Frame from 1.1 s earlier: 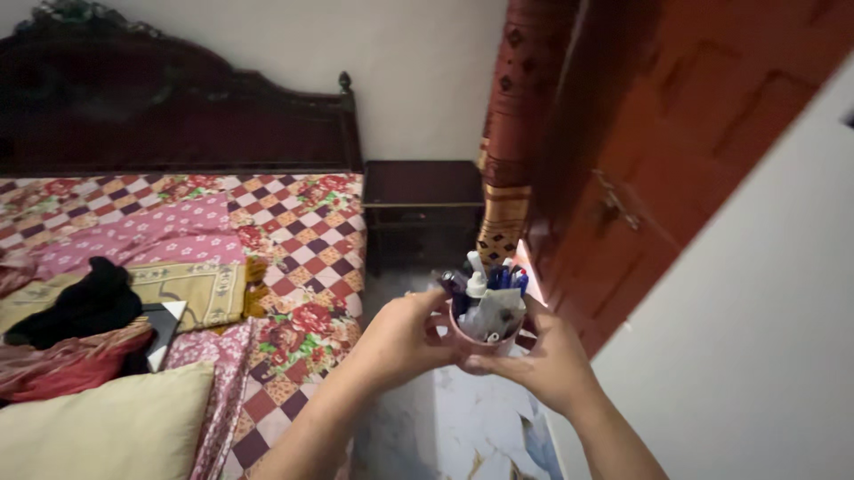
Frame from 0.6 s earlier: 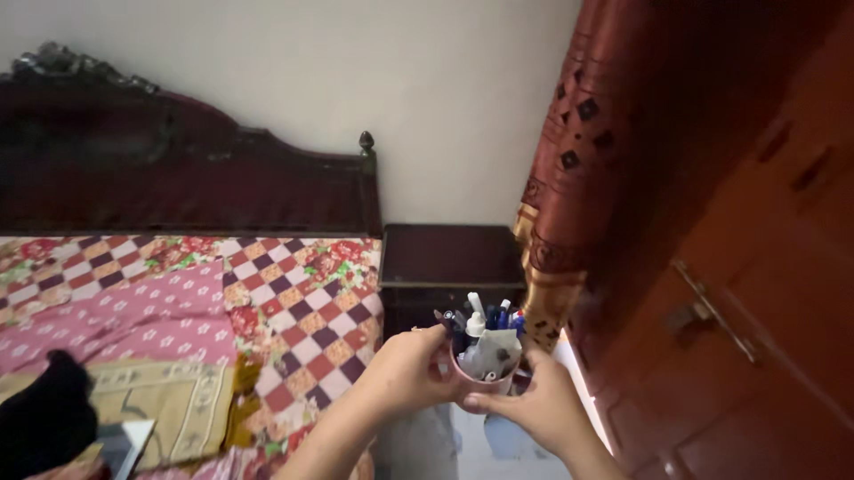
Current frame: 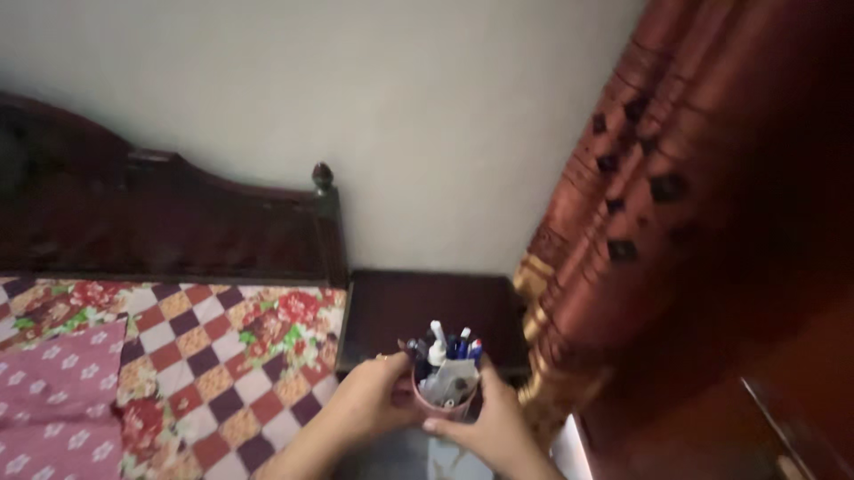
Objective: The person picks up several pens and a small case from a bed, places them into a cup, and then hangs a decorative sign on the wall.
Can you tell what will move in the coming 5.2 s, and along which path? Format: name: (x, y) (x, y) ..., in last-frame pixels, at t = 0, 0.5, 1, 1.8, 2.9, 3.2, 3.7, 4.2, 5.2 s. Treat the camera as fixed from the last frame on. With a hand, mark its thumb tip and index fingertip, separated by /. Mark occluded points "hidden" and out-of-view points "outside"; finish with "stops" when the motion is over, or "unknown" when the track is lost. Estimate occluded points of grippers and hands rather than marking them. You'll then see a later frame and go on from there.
pink mug filled with pens: (444, 387) (428, 293) (415, 278) (414, 300) (371, 305) stops
left hand: (427, 414)/(428, 379) (410, 290)/(406, 268) (396, 277)/(388, 244) (387, 300)/(383, 264) (260, 408)/(214, 381) outside outside outside outside
right hand: (429, 425)/(465, 345) (415, 303)/(442, 254) (400, 280)/(418, 261) (410, 307)/(429, 276) (270, 414)/(232, 366) outside outside outside outside

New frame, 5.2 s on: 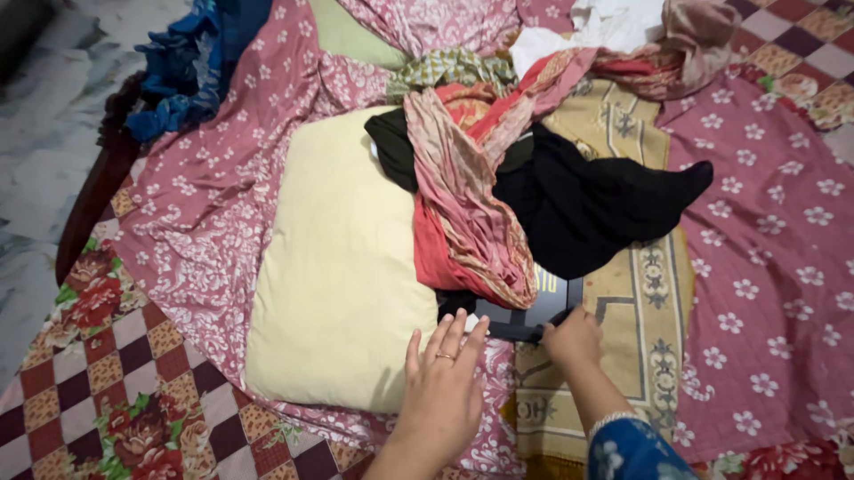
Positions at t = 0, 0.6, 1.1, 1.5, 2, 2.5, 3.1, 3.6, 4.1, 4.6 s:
black DISCIPLINE sign with white corners: (534, 304) (532, 273) (552, 281) (572, 461) outside hidden hidden hidden hidden hidden
left hand: (478, 381)/(480, 319) (479, 400)/(476, 337) (504, 423)/(508, 353) outside outside unknown
right hand: (545, 326)/(579, 306) (528, 300)/(578, 287) (573, 336)/(586, 326) outside outside unknown

